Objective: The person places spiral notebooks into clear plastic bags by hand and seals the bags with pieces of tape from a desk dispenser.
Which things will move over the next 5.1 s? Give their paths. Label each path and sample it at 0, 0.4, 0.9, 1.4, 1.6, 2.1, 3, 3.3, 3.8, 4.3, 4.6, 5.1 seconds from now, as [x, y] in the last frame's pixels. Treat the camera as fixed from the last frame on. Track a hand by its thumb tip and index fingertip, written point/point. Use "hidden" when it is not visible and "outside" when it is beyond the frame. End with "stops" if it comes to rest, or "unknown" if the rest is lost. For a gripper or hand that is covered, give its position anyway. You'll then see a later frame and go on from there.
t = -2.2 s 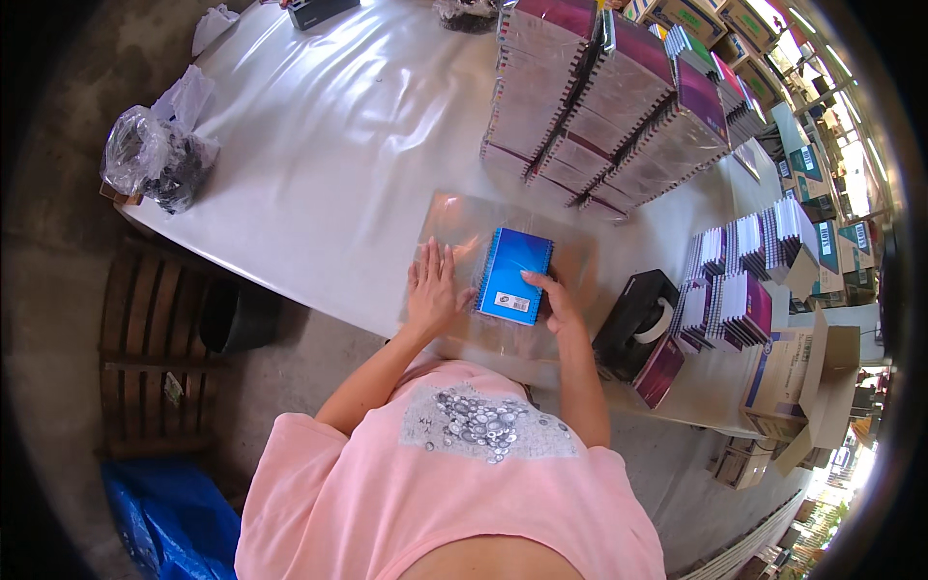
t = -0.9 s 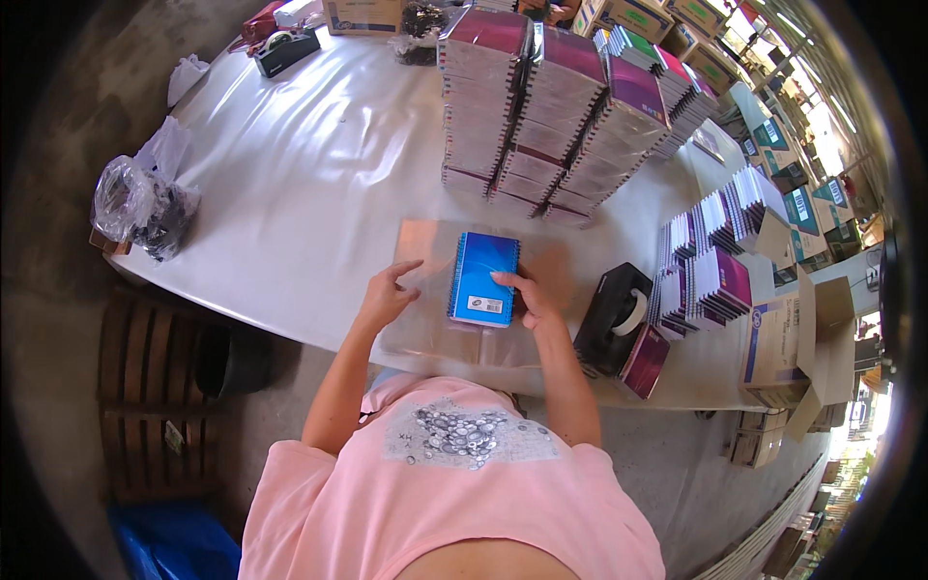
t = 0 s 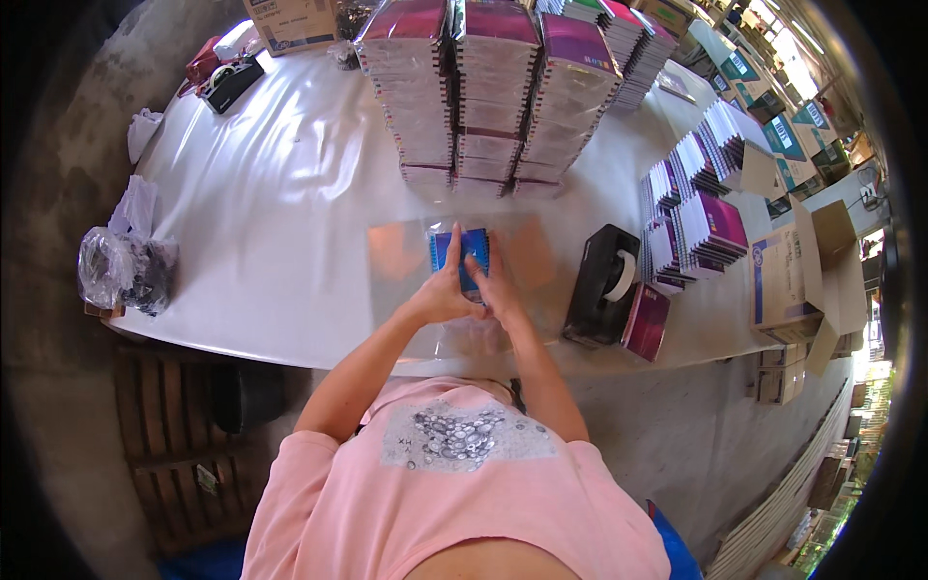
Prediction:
stack of spiral notebooks with blue and maroon covers: [460, 261] [464, 275] [465, 276] [471, 274] [472, 276] [475, 276] [461, 263] [470, 273] stops
clear plastic wrapper: [464, 278] [461, 274] [468, 287] [475, 285] [486, 287] [493, 285] [465, 283] stops
left hand: [481, 303]/[455, 223] [449, 234]/[437, 193] [481, 357]/[487, 325] [471, 300]/[471, 255] [472, 304]/[472, 256] [472, 302]/[473, 256] [467, 294]/[483, 259] [471, 301]/[489, 259] [474, 304]/[489, 267] [479, 309]/[472, 253] [492, 316]/[481, 254] [477, 282]/[474, 251]
right hand: [468, 261]/[500, 233] [468, 272]/[494, 235] [473, 276]/[499, 240] [483, 271]/[510, 247] [521, 302]/[549, 286] [523, 288]/[545, 277] [478, 309]/[490, 297] [487, 230]/[486, 208] [494, 275]/[458, 252] [491, 278]/[486, 273] [484, 282]/[475, 271] [480, 280]/[443, 221]

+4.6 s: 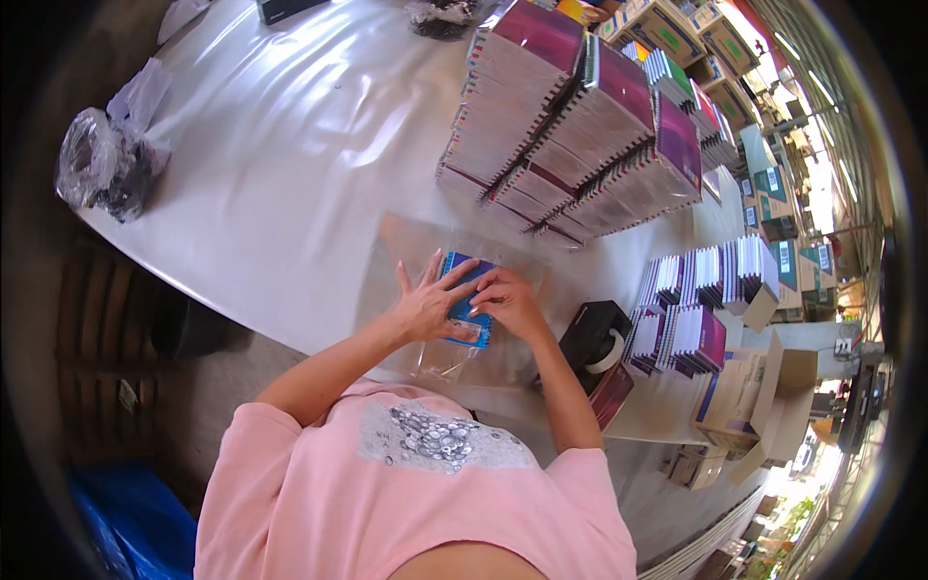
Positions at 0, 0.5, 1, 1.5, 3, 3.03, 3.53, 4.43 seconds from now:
left hand: [474, 344]/[482, 279] [468, 304]/[475, 273] [456, 312]/[470, 272] [458, 302]/[469, 266] [460, 307]/[428, 240] [460, 323]/[429, 241] [424, 330]/[399, 265] [396, 338]/[453, 310]
right hand: [476, 308]/[472, 296] [473, 305]/[462, 238] [446, 404]/[468, 375] [573, 387]/[567, 387] [465, 316]/[498, 280] [461, 319]/[496, 280] [441, 337]/[486, 299] [448, 342]/[452, 308]

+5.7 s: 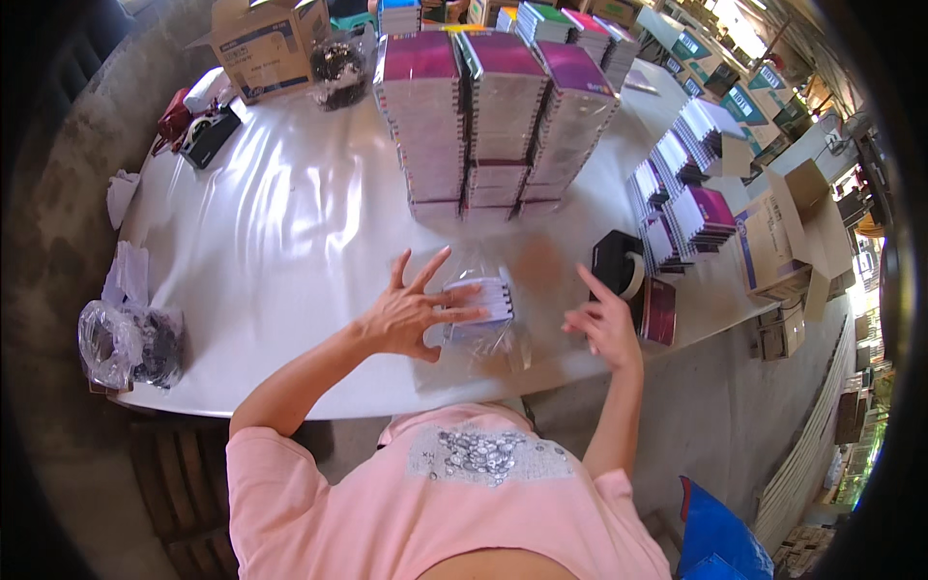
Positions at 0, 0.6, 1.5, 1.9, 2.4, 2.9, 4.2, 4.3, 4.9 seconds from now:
left hand: [433, 359]/[485, 314] [434, 353]/[487, 318] [482, 304]/[475, 292] [468, 269]/[478, 257] [473, 287]/[469, 276] [479, 307]/[475, 256] [472, 328]/[487, 311] [471, 330]/[487, 311] [475, 334]/[474, 296]
right hand: [571, 315]/[581, 273] [513, 303]/[508, 236] [495, 315]/[494, 287] [490, 298]/[490, 254] [492, 292]/[484, 277] [494, 295]/[492, 287] [624, 360]/[620, 357] [622, 363]/[620, 360] [499, 310]/[486, 321]

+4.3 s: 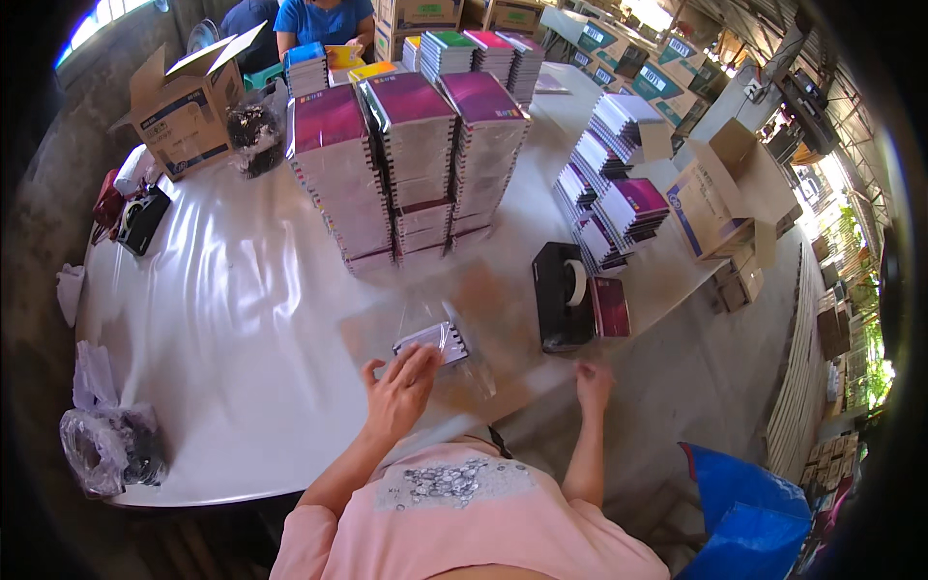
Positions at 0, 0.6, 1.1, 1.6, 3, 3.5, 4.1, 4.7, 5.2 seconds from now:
clear plastic wrapper: [432, 348] [432, 347] [438, 350] [457, 337] [421, 353] stops
left hand: [426, 375]/[436, 354] [431, 377]/[420, 344] [438, 379]/[436, 335] [430, 382]/[399, 316] [426, 415]/[395, 365] [418, 418]/[407, 360] [409, 411]/[429, 353] [393, 411]/[434, 353] [387, 413]/[432, 354]
right hand: [582, 363]/[580, 360] [447, 352]/[438, 364] [439, 369]/[445, 375] [450, 372]/[439, 338] [453, 379]/[428, 356] [454, 379]/[418, 363] [418, 328]/[409, 325] [582, 316]/[589, 312] [585, 337]/[580, 335]

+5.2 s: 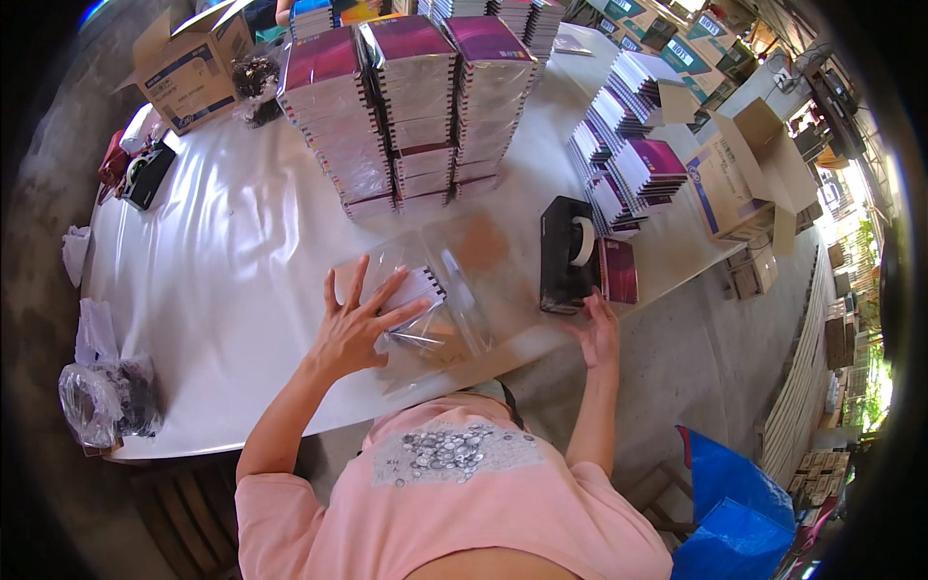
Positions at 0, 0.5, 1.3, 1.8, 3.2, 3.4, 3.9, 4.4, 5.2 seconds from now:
left hand: [377, 363]/[424, 303] [376, 363]/[425, 303] [413, 336]/[415, 309] [412, 322]/[390, 287] [397, 288]/[393, 290] [397, 297]/[395, 291] [405, 331]/[378, 275] [397, 332]/[412, 303] [387, 334]/[403, 305]
right hand: [589, 299]/[585, 298] [469, 284]/[464, 220] [423, 312]/[410, 300] [423, 302]/[421, 288] [410, 296]/[409, 275] [410, 294]/[409, 282] [420, 303]/[413, 300] [589, 277]/[595, 274] [586, 325]/[592, 320]

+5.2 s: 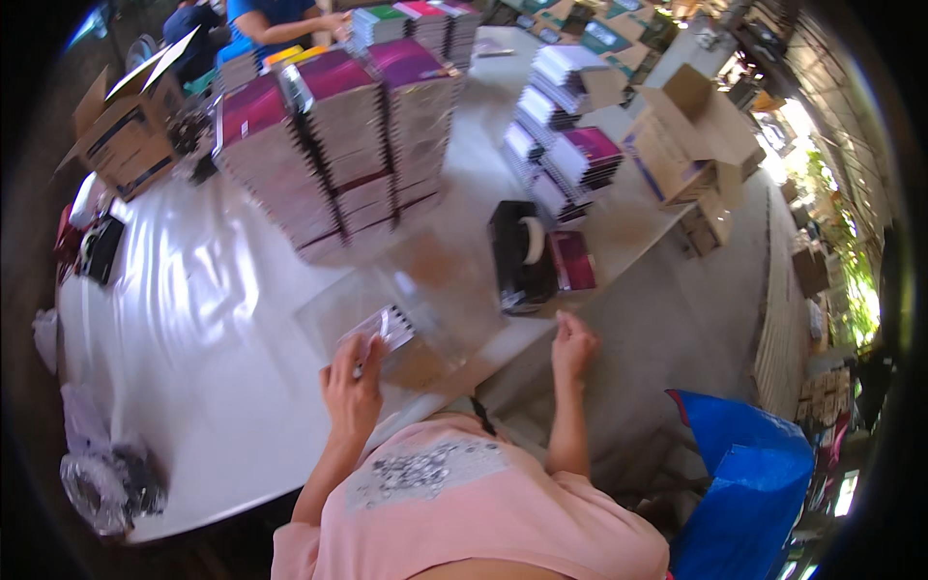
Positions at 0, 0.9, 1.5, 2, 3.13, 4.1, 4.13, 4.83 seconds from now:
stack of spiral notebooks with blue and maroon covers: [380, 333] [395, 333] [515, 333] [577, 258] stops
clear plastic wrapper: [380, 333] [396, 336] [515, 333] [577, 258] stops
black tape dispenser: [522, 257] [522, 257] [522, 257] [522, 257] [499, 265] [490, 279] stops
stack of spiral notebooks with purple cover: [586, 151] [586, 151] [586, 151] [586, 151] [586, 151] [589, 157] [589, 157] [551, 171]
left hand: [366, 367]/[376, 336] [380, 370]/[384, 331] [482, 403]/[501, 354] [403, 354]/[366, 325] unknown
right hand: [555, 321]/[560, 314] [403, 356]/[413, 375] [543, 346]/[539, 296] [595, 264]/[597, 238] [497, 308]/[545, 280] [572, 192]/[576, 152] [573, 192]/[575, 153] [563, 211]/[571, 151]

